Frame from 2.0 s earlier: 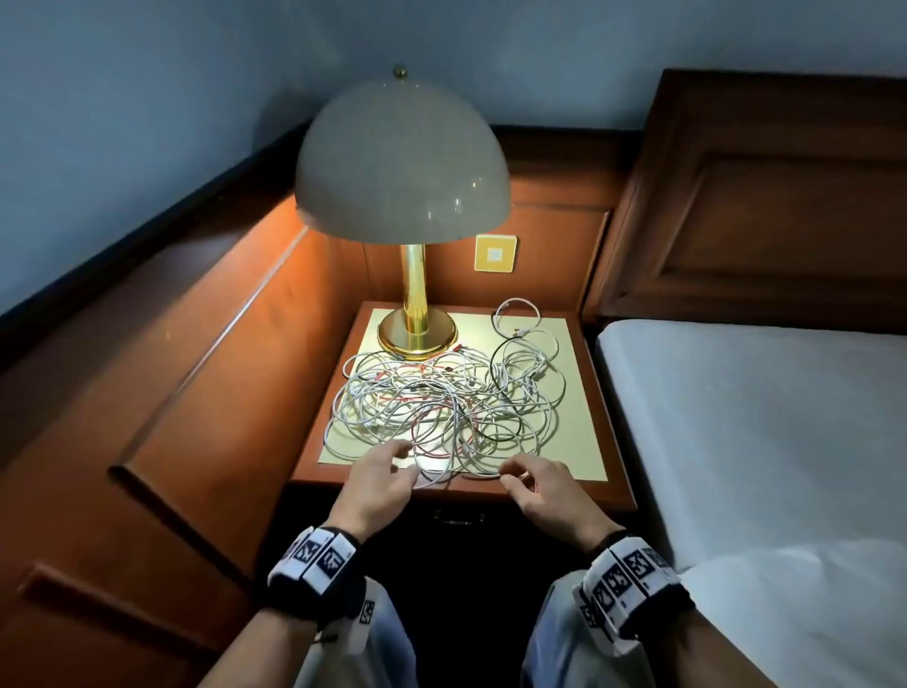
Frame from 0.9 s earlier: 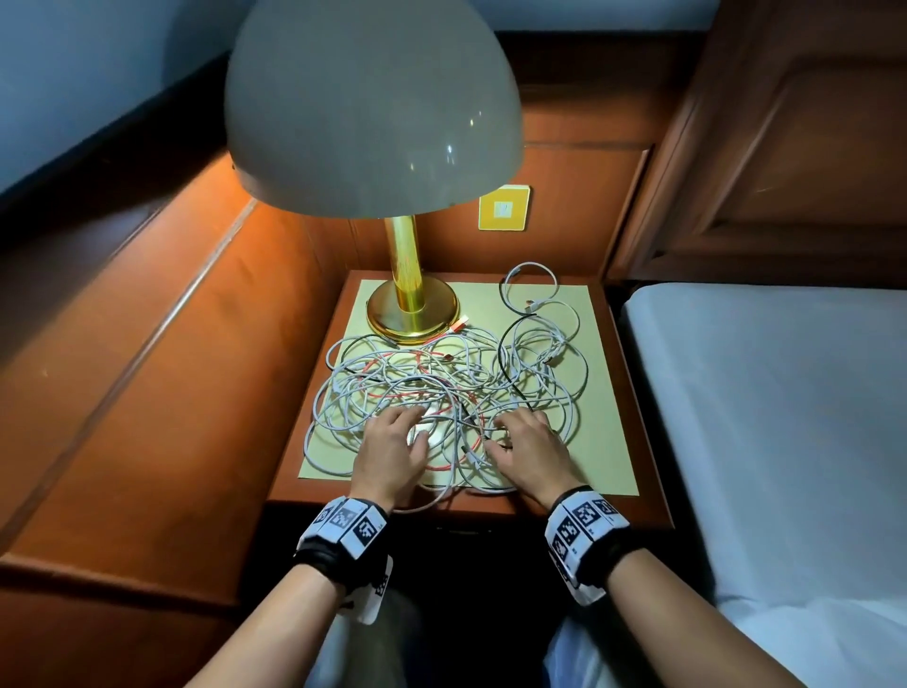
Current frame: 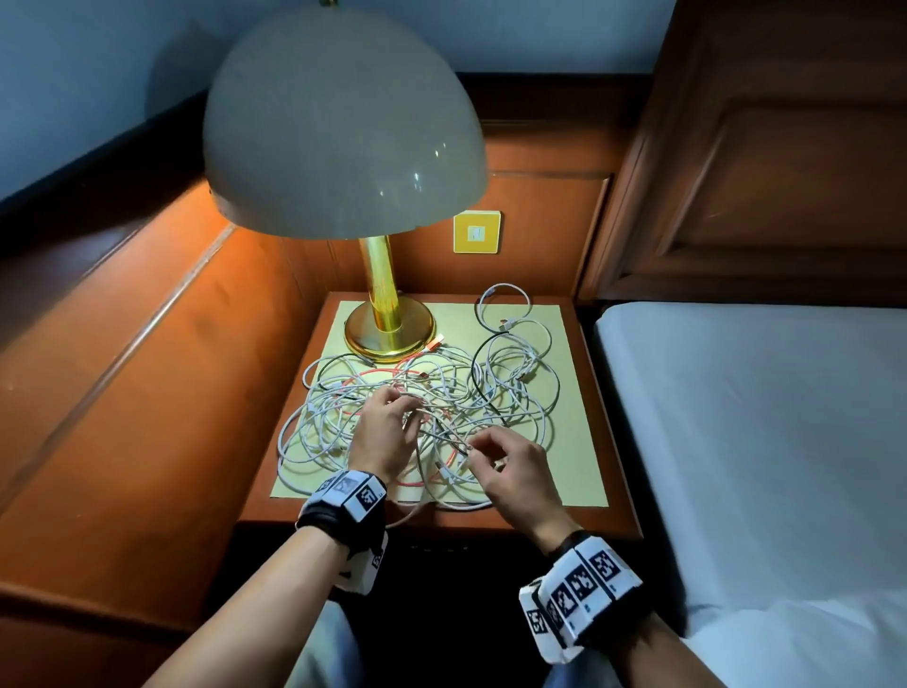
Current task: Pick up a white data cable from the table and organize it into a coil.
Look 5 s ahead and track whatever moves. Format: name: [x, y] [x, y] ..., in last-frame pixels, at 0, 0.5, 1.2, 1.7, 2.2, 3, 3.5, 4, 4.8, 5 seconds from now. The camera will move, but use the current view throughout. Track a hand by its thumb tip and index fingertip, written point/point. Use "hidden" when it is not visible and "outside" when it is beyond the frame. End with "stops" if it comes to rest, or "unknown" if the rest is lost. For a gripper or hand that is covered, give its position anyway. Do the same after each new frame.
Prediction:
off-white data cable: hidden hidden [434, 385] [455, 429] [465, 445] [435, 404] [421, 441] [408, 414] [392, 417] [393, 409]
left hand: [421, 413]/[421, 405] [415, 420]/[411, 403] [410, 423]/[381, 394] [411, 420]/[367, 384] [396, 411]/[374, 383] [382, 412]/[395, 409] [379, 453]/[397, 402] [378, 415]/[369, 403] [375, 419]/[370, 377] [384, 420]/[379, 383]
right hand: [473, 452]/[470, 451] [431, 417]/[435, 403] [463, 383]/[457, 374] [496, 433]/[488, 426] [489, 459]/[489, 452] [482, 408]/[479, 408] [492, 383]/[486, 382] [487, 394]/[480, 393] [440, 392]/[444, 370] [403, 409]/[401, 389]

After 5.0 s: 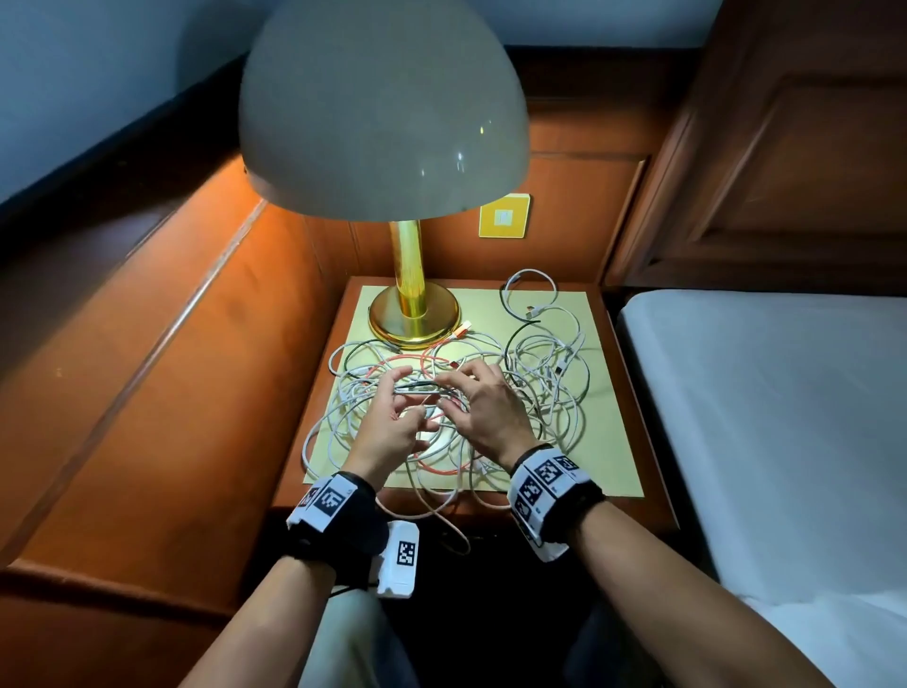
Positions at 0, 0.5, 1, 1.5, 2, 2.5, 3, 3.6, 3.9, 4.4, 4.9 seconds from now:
off-white data cable: [429, 397] [438, 383] [438, 408] [447, 439] [457, 452] [481, 476] [519, 522] [465, 595] [462, 574] [492, 587] [488, 551]
left hand: [420, 409]/[415, 371] [414, 426]/[415, 389] [388, 430]/[410, 411] [411, 471]/[431, 444] [426, 486]/[444, 461] [454, 515]/[453, 497] [467, 507]/[477, 499] [461, 550]/[509, 539] [450, 550]/[465, 507] [463, 557]/[493, 561] [470, 577]/[482, 583]
right hand: [440, 398]/[436, 377] [478, 359]/[471, 351] [513, 386]/[510, 387] [542, 433]/[545, 444] [536, 437]/[535, 432] [573, 390]/[570, 384] [552, 529]/[544, 527] [456, 605]/[445, 618] [472, 613]/[446, 612] [497, 587]/[471, 562] [502, 522]/[493, 530]

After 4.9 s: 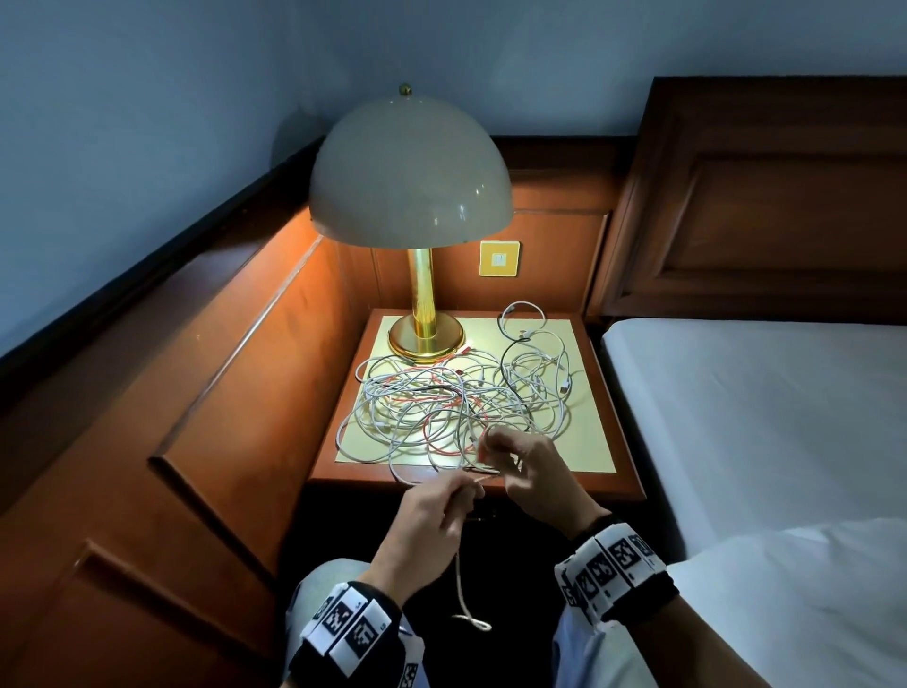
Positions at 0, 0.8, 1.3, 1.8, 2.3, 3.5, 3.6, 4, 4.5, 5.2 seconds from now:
off-white data cable: [482, 475] [478, 500] [504, 456] [491, 495] [489, 482] [500, 501] [499, 500] [514, 430] [506, 479] [508, 496]
left hand: [469, 491]/[478, 495] [471, 491]/[483, 482] [481, 490]/[492, 494] [473, 465]/[483, 459] [493, 494]/[500, 502] [478, 475]/[491, 469] [484, 484]/[493, 472] [499, 504]/[514, 508] [487, 479]/[487, 479] [489, 487]/[509, 459]
right hand: [493, 458]/[486, 460] [479, 484]/[461, 482] [503, 446]/[497, 444] [493, 471]/[476, 503] [488, 460]/[469, 460] [496, 496]/[479, 498] [496, 490]/[477, 490] [502, 424]/[496, 421] [497, 470]/[502, 494] [511, 468]/[495, 485]

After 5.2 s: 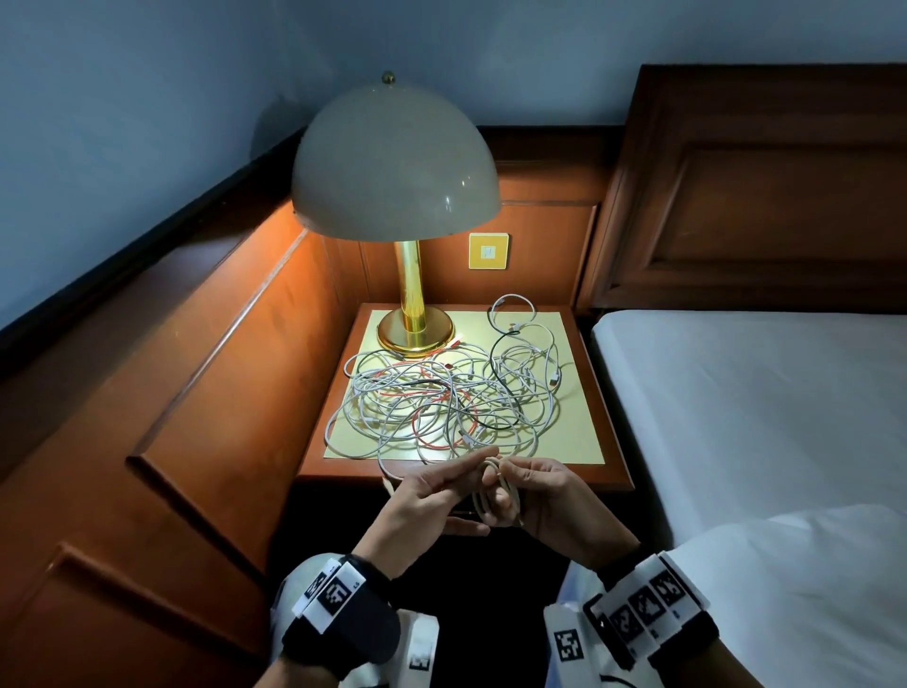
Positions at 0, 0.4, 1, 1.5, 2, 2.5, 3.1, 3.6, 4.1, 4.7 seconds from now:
off-white data cable: [495, 489] [494, 489] [504, 472] [469, 479] [468, 494] [484, 503] [487, 511] [481, 505] stops
left hand: [476, 481]/[496, 452] [471, 477]/[482, 455] [479, 458]/[481, 443] [446, 464]/[450, 448] [441, 467]/[444, 455] [466, 482]/[467, 468] [467, 495]/[469, 482] [460, 487]/[468, 468] [461, 487]/[464, 476] [467, 499]/[467, 472]
right hand: [496, 462]/[481, 479] [502, 463]/[493, 462] [448, 506]/[427, 528] [481, 510]/[484, 469] [492, 503]/[468, 501] [484, 495]/[495, 476] [529, 459]/[530, 453] [503, 480]/[482, 494] [495, 509]/[472, 500] [489, 486]/[462, 481]

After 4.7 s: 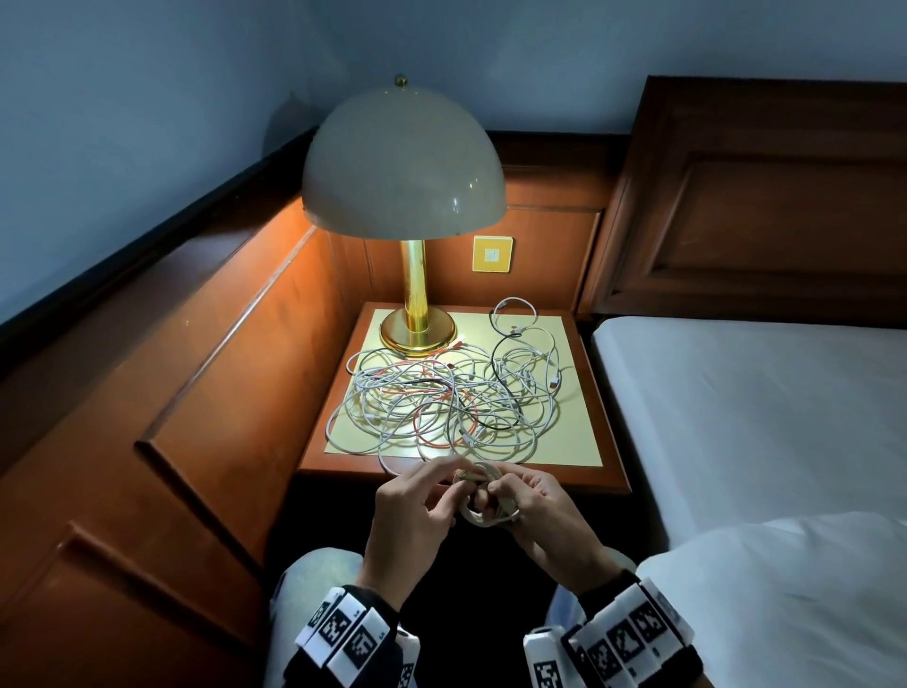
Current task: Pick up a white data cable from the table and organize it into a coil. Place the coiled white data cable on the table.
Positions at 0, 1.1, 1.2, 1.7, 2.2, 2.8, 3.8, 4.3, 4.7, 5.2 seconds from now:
off-white data cable: [486, 495] [491, 490] [493, 491] [512, 489] [571, 435] [583, 406] stops
left hand: [468, 494]/[468, 467] [455, 476]/[452, 472] [461, 479]/[455, 473] [484, 478]/[491, 468] [567, 451]/[554, 422] [566, 411]/[568, 410] [502, 434]/[499, 412] [451, 435]/[441, 405] [454, 421]/[437, 392] [445, 413]/[435, 405]
right hand: [489, 482]/[463, 477] [519, 465]/[503, 465] [523, 460]/[497, 466] [512, 528]/[512, 459] [568, 459]/[574, 421] [576, 417]/[587, 401] [537, 431]/[546, 406] [483, 433]/[492, 407] [482, 423]/[484, 406] [493, 410]/[494, 410]

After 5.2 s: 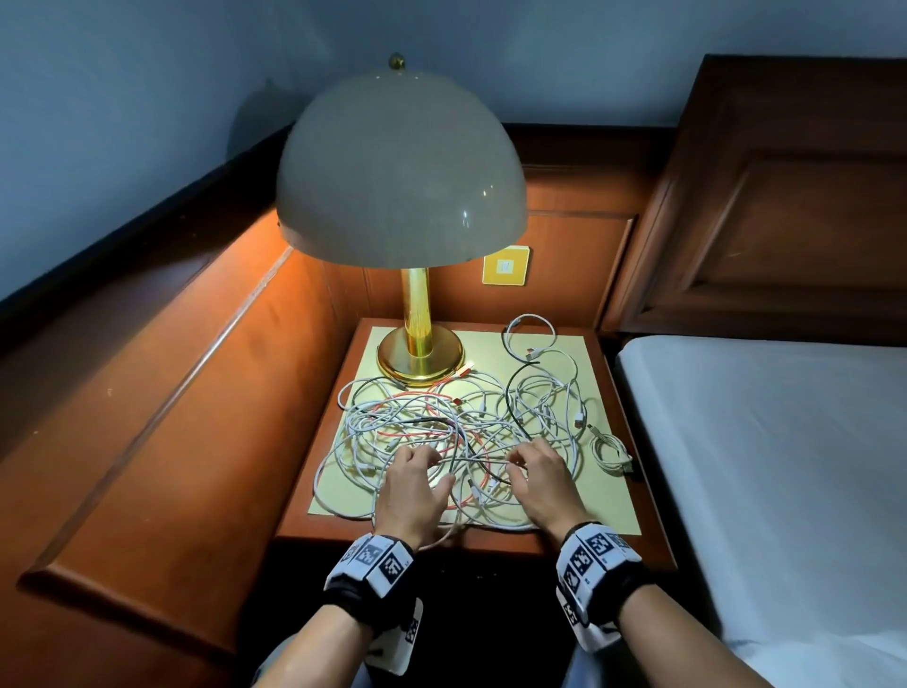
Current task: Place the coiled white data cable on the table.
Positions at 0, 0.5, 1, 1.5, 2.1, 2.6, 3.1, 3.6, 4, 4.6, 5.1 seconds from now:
white data cable: hidden [454, 464] [448, 500] [428, 399] [465, 593] [487, 611] [473, 564] [483, 567] [491, 546] [453, 575] [521, 568]
left hand: [452, 470]/[440, 457] [436, 472]/[442, 461] [440, 490]/[442, 480] [404, 442]/[419, 435] [417, 553]/[426, 530] [412, 585]/[412, 566] [395, 545]/[397, 531] [457, 604]/[458, 520] outside/[474, 641] outside/[439, 675] [509, 474]/[519, 504]
right hand: [508, 463]/[510, 462] [461, 468]/[458, 468] [449, 511]/[450, 511] [464, 466]/[456, 459] [537, 515]/[523, 512] [573, 450]/[574, 434] [592, 452]/[590, 431] [531, 479]/[525, 473] [571, 442]/[592, 431] [588, 442]/[568, 453] [509, 514]/[495, 538]

